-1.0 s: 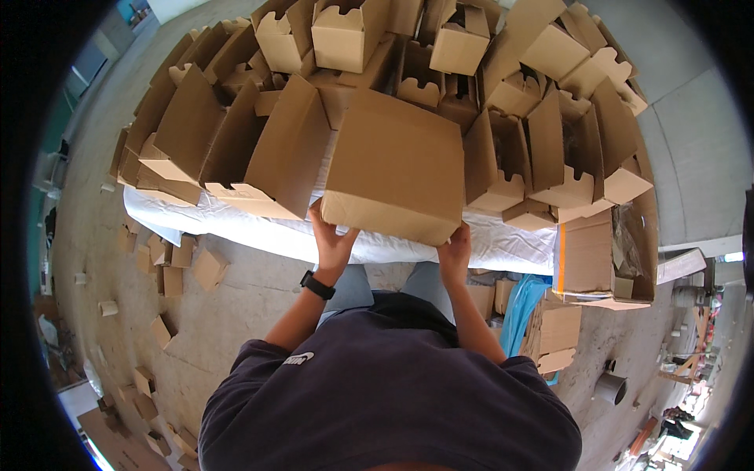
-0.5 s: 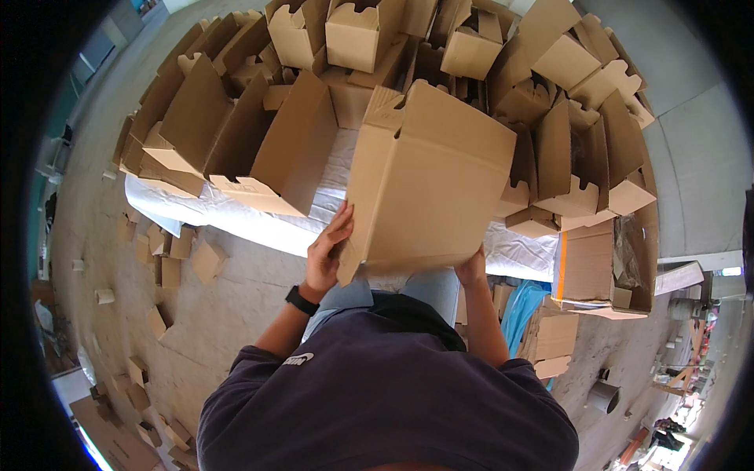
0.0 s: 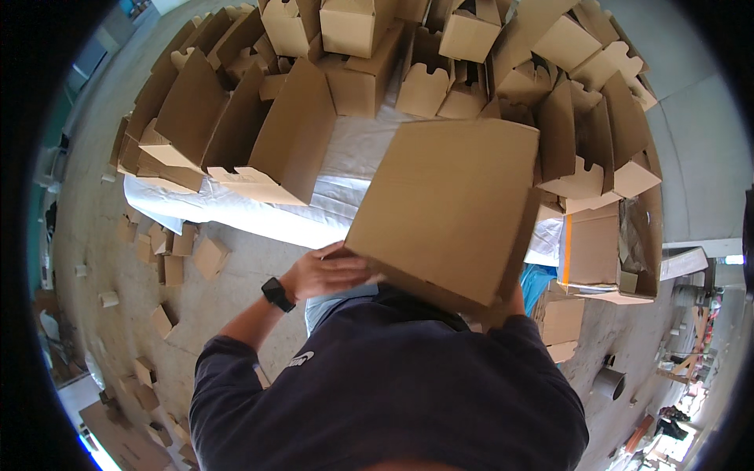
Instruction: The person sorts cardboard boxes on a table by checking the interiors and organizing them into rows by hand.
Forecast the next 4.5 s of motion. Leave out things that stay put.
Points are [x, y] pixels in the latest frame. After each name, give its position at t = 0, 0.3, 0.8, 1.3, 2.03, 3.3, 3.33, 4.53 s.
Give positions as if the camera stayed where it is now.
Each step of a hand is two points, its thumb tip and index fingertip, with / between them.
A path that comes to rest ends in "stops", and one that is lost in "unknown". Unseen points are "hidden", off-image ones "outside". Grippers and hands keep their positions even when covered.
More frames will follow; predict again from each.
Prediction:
brown cardboard box with notched flaps: [445, 218] [428, 171] [431, 177] [424, 172] [380, 178] [433, 205] [434, 206] [424, 180]
left hand: [347, 276]/[364, 276] [376, 262]/[346, 202] [395, 227]/[374, 171] [322, 227]/[326, 198] [245, 187]/[258, 173] [380, 225]/[331, 151] [390, 230]/[330, 152] [353, 187]/[349, 167]
right hand: [486, 185]/[461, 175] [506, 151]/[484, 133] [470, 147]/[463, 114] [514, 151]/[516, 114] [466, 223]/[481, 145] [491, 218]/[485, 208] [489, 219]/[484, 209] [503, 208]/[498, 196]

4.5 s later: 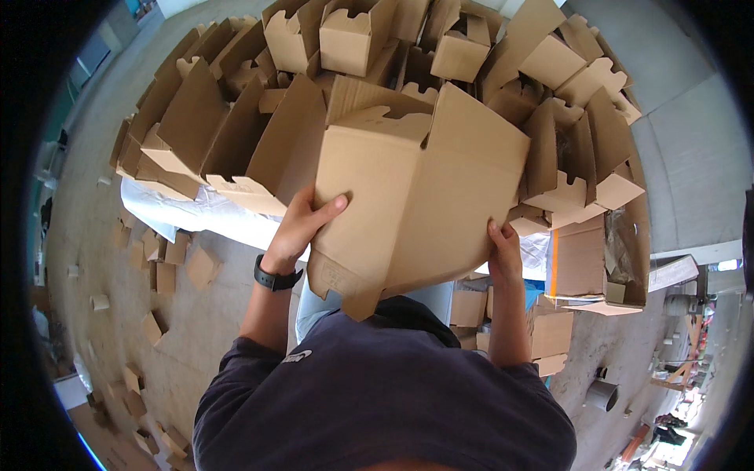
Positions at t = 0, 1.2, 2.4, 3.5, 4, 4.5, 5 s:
brown cardboard box with notched flaps: [412, 194] [414, 188] [397, 225] [405, 239] [422, 221] [423, 214] [429, 193]
left hand: [344, 198]/[341, 180] [324, 193]/[344, 189] [323, 232]/[321, 215] [323, 222]/[318, 206] [339, 210]/[327, 186] [349, 200]/[340, 181] [363, 269]/[338, 166]
right hand: [489, 222]/[484, 210] [475, 223]/[509, 197] [468, 250]/[491, 215] [499, 260]/[504, 254] [498, 237]/[498, 228] [495, 226]/[496, 219] [497, 227]/[504, 208]

